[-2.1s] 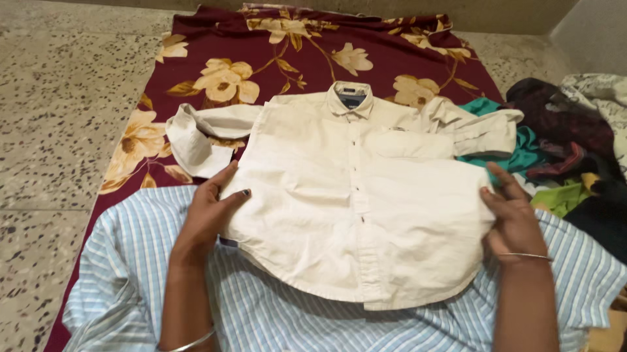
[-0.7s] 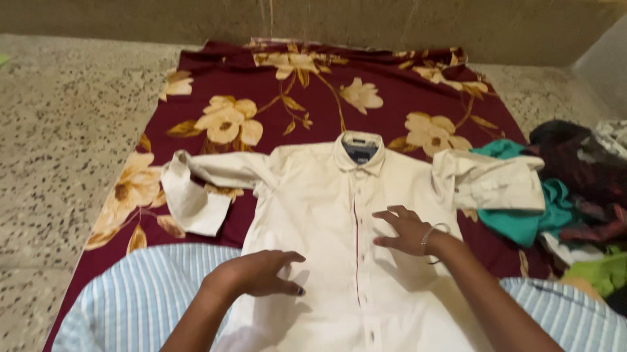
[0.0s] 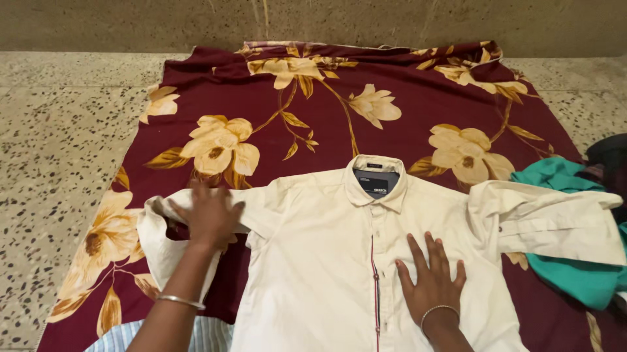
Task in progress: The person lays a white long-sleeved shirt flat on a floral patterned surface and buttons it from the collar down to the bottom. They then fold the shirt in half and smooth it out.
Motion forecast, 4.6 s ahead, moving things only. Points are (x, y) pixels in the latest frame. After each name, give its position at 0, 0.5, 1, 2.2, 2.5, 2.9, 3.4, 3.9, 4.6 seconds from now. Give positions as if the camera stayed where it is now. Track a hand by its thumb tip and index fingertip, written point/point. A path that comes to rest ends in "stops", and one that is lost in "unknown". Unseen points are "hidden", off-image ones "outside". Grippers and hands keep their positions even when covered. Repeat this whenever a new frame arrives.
white long-sleeved shirt: (370, 269) (363, 268) (361, 273) stops
left hand: (241, 202)/(225, 189) (180, 199)/(175, 197) (365, 254)/(355, 233) (395, 293)/(388, 258) stops
right hand: (399, 264)/(412, 235) (400, 260)/(411, 233) (395, 259)/(408, 232) (541, 241)/(546, 223) (621, 245)/outside (545, 240)/(567, 230) (501, 243)/(504, 213) (468, 266)/(481, 224) (482, 238)/(502, 216)

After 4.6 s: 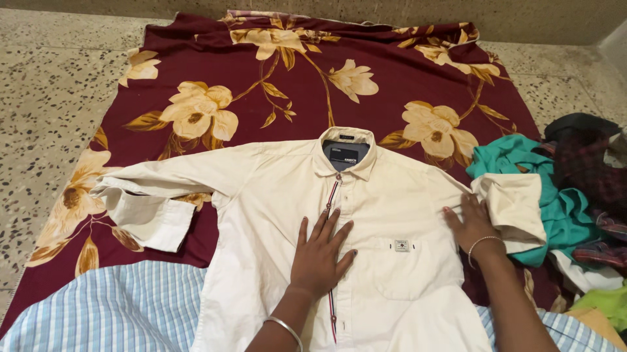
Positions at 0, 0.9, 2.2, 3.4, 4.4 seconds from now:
left hand: (353, 252)/(350, 222) (355, 254)/(351, 223) (328, 196)/(329, 189) (343, 181)/(343, 179) (340, 183)/(340, 180)
right hand: (443, 210)/(464, 192) (388, 242)/(401, 211) (350, 186)/(355, 182) (364, 187)/(360, 183) (357, 181)/(356, 181)

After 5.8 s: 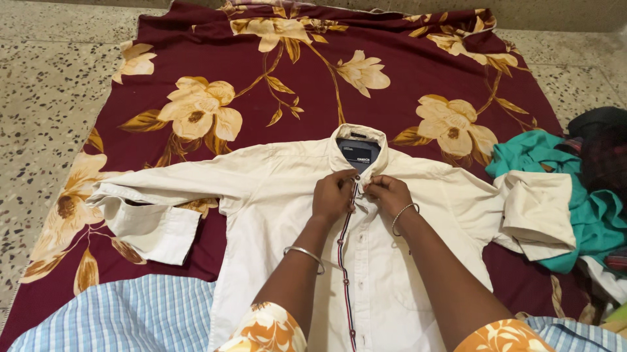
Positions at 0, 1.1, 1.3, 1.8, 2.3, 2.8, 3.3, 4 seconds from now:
left hand: (349, 182)/(357, 174) (352, 181)/(353, 179) (350, 181)/(354, 177) (348, 182)/(351, 180) (352, 181)/(354, 178) (356, 181)/(356, 178) (352, 181)/(351, 178) (348, 182)/(343, 163)

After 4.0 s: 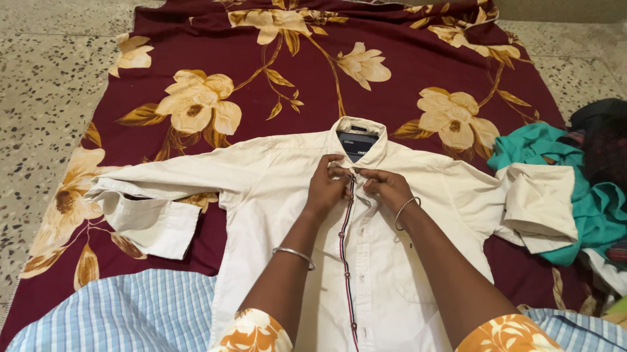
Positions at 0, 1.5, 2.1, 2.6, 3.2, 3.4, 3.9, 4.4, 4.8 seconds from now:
white long-sleeved shirt: (350, 237) (354, 261) (352, 259) (347, 254) stops
left hand: (347, 180)/(343, 161) (355, 303)/(350, 292) (355, 297)/(346, 291) (340, 217)/(343, 200) (343, 207)/(344, 204) (346, 205)/(347, 203) (347, 209)/(348, 207) stops
right hand: (368, 189)/(361, 174) (382, 274)/(385, 265) (359, 278)/(374, 284) (344, 214)/(361, 202) (358, 209)/(359, 210) (359, 211)/(360, 212) stops

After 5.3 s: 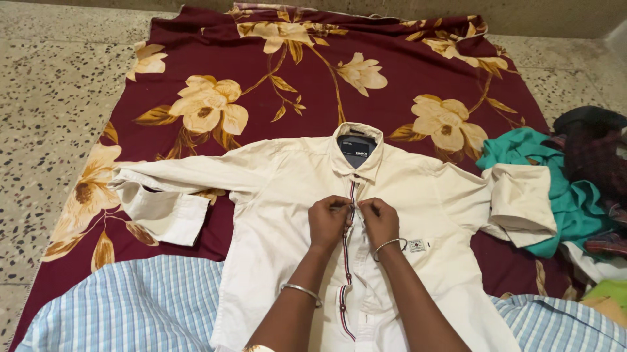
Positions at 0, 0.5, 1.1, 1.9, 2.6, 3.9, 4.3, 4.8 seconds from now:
left hand: (349, 205)/(351, 203) (352, 201)/(350, 202) (349, 203)/(346, 204) (346, 205)/(340, 205) (348, 260)/(343, 252) (354, 280)/(353, 275) (346, 241)/(348, 229) (350, 241)/(347, 236)
right hand: (362, 205)/(359, 207) (359, 206)/(359, 204) (360, 208)/(357, 204) (356, 205)/(358, 205) (362, 210)/(357, 203) (369, 264)/(377, 270) (358, 252)/(366, 236) (364, 248)/(367, 236)

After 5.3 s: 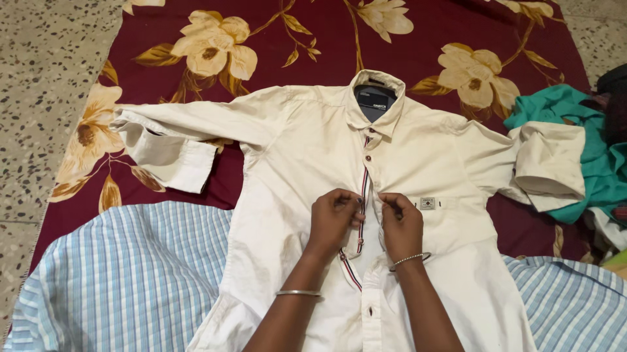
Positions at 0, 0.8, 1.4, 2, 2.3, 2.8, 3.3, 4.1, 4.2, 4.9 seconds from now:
left hand: (359, 200)/(362, 201) (358, 198)/(361, 197) (359, 200)/(358, 198) (362, 199)/(359, 196) (362, 196)/(358, 197) (365, 196)/(359, 197) (364, 198)/(355, 195) (360, 203)/(358, 196) (360, 204)/(358, 194) (351, 255)/(353, 253)
right hand: (384, 206)/(379, 198) (369, 214)/(368, 199) (370, 208)/(366, 199) (369, 209)/(367, 199) (368, 212)/(365, 199) (369, 208)/(373, 205) (370, 207)/(372, 201) (375, 203)/(370, 201) (375, 206)/(369, 201) (383, 235)/(396, 232)

